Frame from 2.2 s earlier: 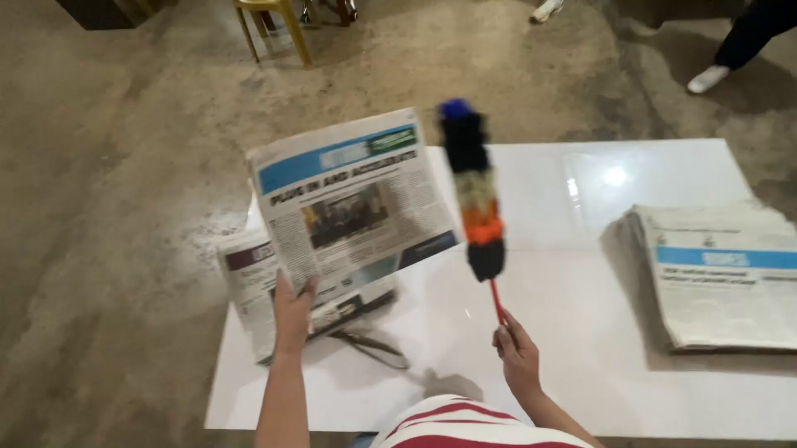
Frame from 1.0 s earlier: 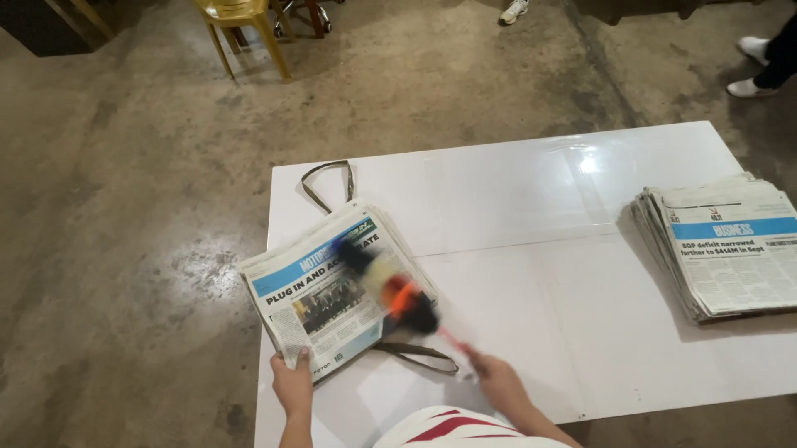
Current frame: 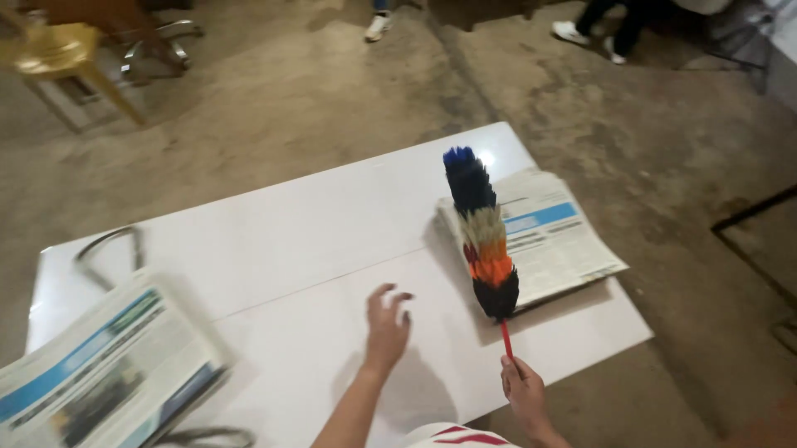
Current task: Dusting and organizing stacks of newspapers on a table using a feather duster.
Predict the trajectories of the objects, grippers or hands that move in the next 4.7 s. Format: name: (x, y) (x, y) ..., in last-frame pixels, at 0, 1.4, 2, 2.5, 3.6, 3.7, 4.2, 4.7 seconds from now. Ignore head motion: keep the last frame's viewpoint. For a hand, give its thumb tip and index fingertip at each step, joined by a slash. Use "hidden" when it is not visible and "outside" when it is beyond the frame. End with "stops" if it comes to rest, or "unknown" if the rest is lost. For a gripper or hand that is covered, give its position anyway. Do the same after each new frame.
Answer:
multicolored feather duster: (483, 239) (428, 240) (401, 244) (346, 297) (641, 179) (629, 192) (564, 181) (552, 190)
Business newspaper section: (542, 240) (371, 291) (378, 319) (362, 333) (452, 237) (450, 242) (424, 239) (396, 247)
Lifestyle newspaper section: hidden hidden hidden hidden (531, 187) (538, 184) (574, 170) (615, 154)
left hand: (405, 315)/(411, 299) (360, 352)/(361, 356) (341, 399)/(342, 399) (307, 363)/(296, 357) (482, 290)/(487, 280) (484, 294)/(487, 282) (467, 297)/(479, 261) (469, 283)/(458, 272)
right hand: (507, 359)/(494, 366) (503, 344)/(494, 316) (467, 322)/(462, 306) (430, 359)/(425, 347) (638, 313)/(632, 297) (638, 318)/(633, 303) (603, 297)/(596, 284) (593, 302)/(584, 290)

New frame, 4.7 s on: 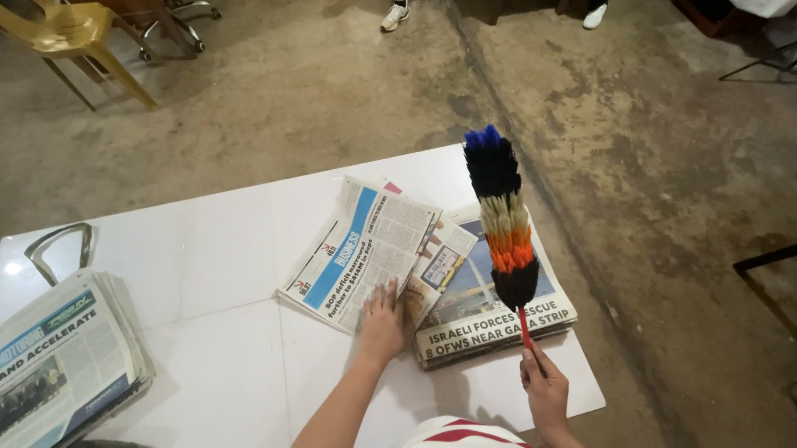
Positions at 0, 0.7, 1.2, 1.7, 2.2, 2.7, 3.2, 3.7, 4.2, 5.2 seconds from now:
multicolored feather duster: (504, 227) (504, 231) (470, 234) (275, 365) (356, 275) (371, 247) (369, 265) (372, 264) (370, 263) (354, 248)
Business newspaper section: (361, 259) (360, 263) (342, 278) (306, 319) (281, 333) (327, 343) (333, 348) (330, 352) (336, 352) (304, 336)
Lifestyle newspaper section: (411, 255) (410, 264) (356, 280) (261, 343) (39, 439) stops
left hand: (407, 314)/(401, 299) (397, 313)/(399, 288) (359, 337)/(366, 314) (296, 399)/(298, 399) (285, 406)/(287, 397) (318, 425)/(332, 413) (288, 386)/(270, 356) (271, 374)/(246, 349) (278, 380)/(268, 365) (233, 372)/(234, 371)
right hand: (526, 355)/(523, 340) (527, 362)/(524, 346) (501, 365)/(500, 349) (383, 396)/(372, 381) (411, 359)/(415, 352) (400, 355)/(400, 345) (400, 372)/(412, 372) (398, 375)/(408, 369) (404, 372)/(406, 365) (376, 369)/(389, 358)

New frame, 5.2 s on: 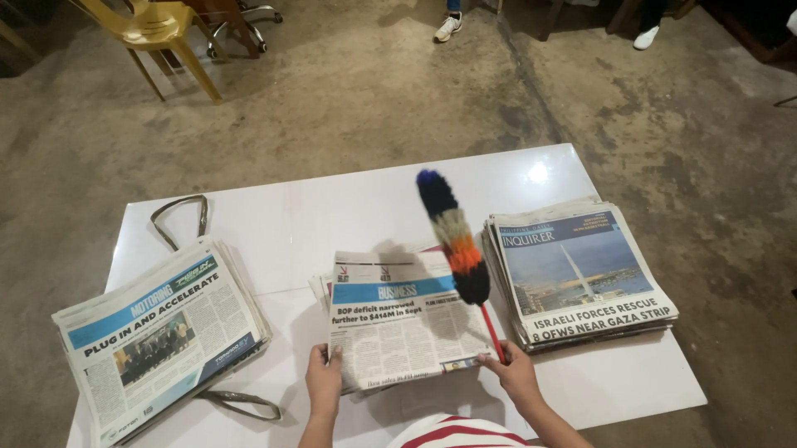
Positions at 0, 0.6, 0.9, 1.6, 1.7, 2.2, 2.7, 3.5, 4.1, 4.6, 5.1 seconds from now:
multicolored feather duster: (456, 240) (465, 218) (481, 200) (477, 189) (478, 195) (369, 314) (472, 257) (468, 248) (482, 231) (441, 285) (393, 335)
Business newspaper section: (405, 321) (408, 312) (408, 296) (402, 300) (386, 296) (377, 284) (393, 296) (368, 259) (407, 335) (419, 326) (400, 308)
left hand: (337, 351)/(335, 350) (321, 333)/(334, 341) (316, 333)/(319, 312) (329, 325)/(326, 317) (329, 326)/(303, 314) (403, 371)/(400, 358) (386, 369)/(379, 354) (340, 350)/(347, 315) (425, 427)/(427, 427) (402, 402)/(407, 408) (359, 379)/(363, 357)
right hand: (480, 357)/(488, 348) (490, 341)/(486, 340) (494, 330)/(491, 329) (498, 322)/(497, 313) (503, 322)/(501, 312) (475, 378)/(470, 369) (518, 354)/(515, 349) (519, 354)/(517, 345) (530, 345)/(528, 328) (519, 363)/(517, 360) (499, 384)/(489, 374)

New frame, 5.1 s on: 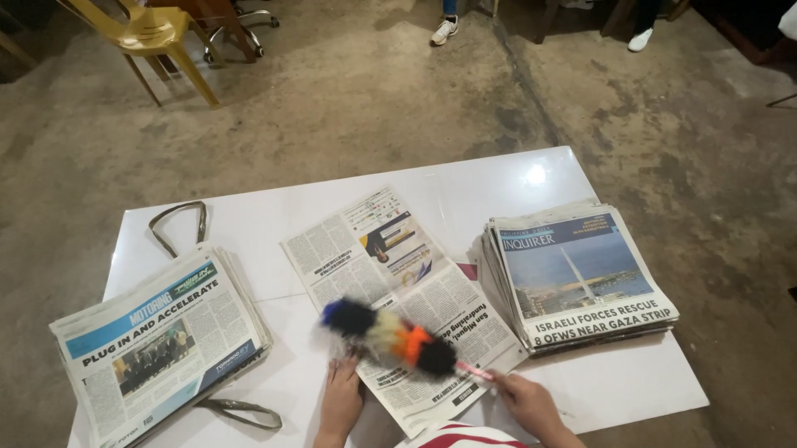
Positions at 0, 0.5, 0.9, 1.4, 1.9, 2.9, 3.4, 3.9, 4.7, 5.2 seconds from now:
multicolored feather duster: (392, 339) (468, 244) (487, 234) (385, 325) (449, 267) (394, 253) (257, 295) (195, 352) (259, 303) (309, 266)
Business newspaper section: (398, 311) (400, 309) (345, 299) (345, 315) (349, 312) (328, 280) (152, 347) (165, 351) (176, 344) (168, 347)
left hand: (358, 383)/(362, 361) (371, 374)/(371, 375) (320, 370)/(324, 363) (345, 385)/(304, 362) (362, 383)/(316, 390) (292, 353)/(296, 337) (101, 427)/(66, 397) (124, 423)/(92, 406) (132, 406)/(100, 393) (121, 401)/(75, 398)
right hand: (498, 388)/(489, 377) (519, 354)/(511, 339) (512, 355)/(502, 340) (480, 383)/(468, 373) (501, 364)/(498, 348) (457, 360)/(455, 340) (335, 400)/(326, 374) (295, 405)/(289, 401) (318, 399)/(311, 376) (346, 390)/(349, 361)

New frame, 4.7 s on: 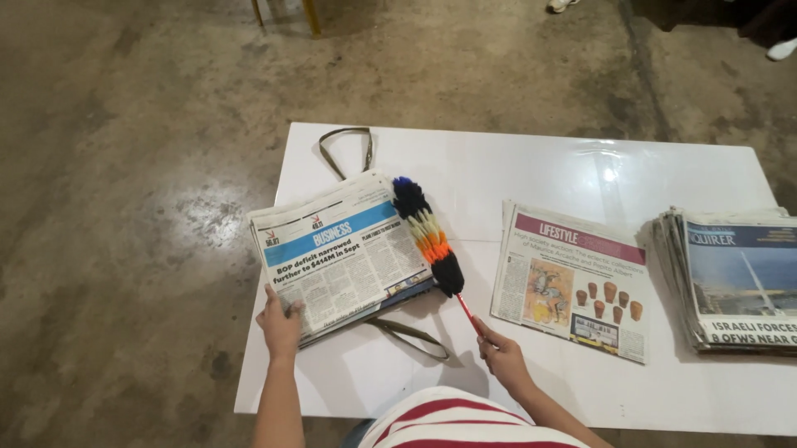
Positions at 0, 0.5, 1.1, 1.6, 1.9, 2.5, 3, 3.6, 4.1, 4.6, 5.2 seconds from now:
multicolored feather duster: (430, 239) (489, 214) (605, 234) (644, 238) (615, 236) (667, 237) (653, 237) (655, 232) (545, 273) (648, 244) (686, 234)
Lifestyle newspaper section: (573, 280) (573, 280) (573, 280) (574, 287) (578, 290) (569, 292) (573, 294) (568, 292) (559, 285) (553, 287) (556, 236)
left hand: (296, 305)/(269, 287) (291, 299)/(256, 286) (469, 300)/(470, 284) (514, 307)/(490, 281) (515, 316)/(496, 281) (503, 323)/(495, 305) (512, 334)/(493, 291) (507, 327)/(500, 313) (493, 310)/(488, 319) (504, 325)/(497, 323) (511, 291)/(518, 277)
right hand: (482, 341)/(473, 319) (512, 340)/(516, 314) (612, 347)/(612, 368) (644, 354)/(642, 359) (632, 352)/(644, 369) (642, 349)/(650, 362) (641, 350)/(647, 364) (643, 346)/(651, 364) (614, 372)/(616, 372) (672, 349)/(676, 326) (688, 353)/(686, 337)

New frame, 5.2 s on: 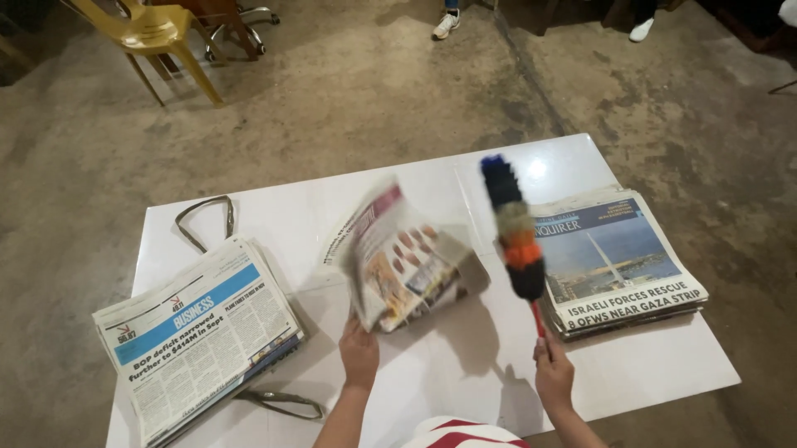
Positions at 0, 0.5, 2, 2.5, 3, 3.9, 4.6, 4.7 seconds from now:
multicolored feather duster: (516, 231) (546, 217) (395, 341) (438, 289) (532, 229) (463, 268) (473, 250) (475, 253)
Lifestyle newspaper section: (405, 261) (431, 295) (417, 305) (417, 309) (420, 296) (409, 317) (407, 319) (415, 316)
left hand: (372, 327)/(374, 312) (402, 351)/(412, 339) (418, 377)/(417, 373) (420, 375)/(432, 353) (403, 360)/(417, 343) (358, 363)/(356, 366) (365, 368)/(349, 354) (373, 361)/(356, 344)
right hand: (539, 343)/(539, 326) (547, 333)/(542, 320) (498, 381)/(481, 362) (525, 358)/(524, 364) (562, 339)/(559, 326) (498, 367)/(493, 350) (494, 354)/(490, 359) (495, 355)/(496, 359)

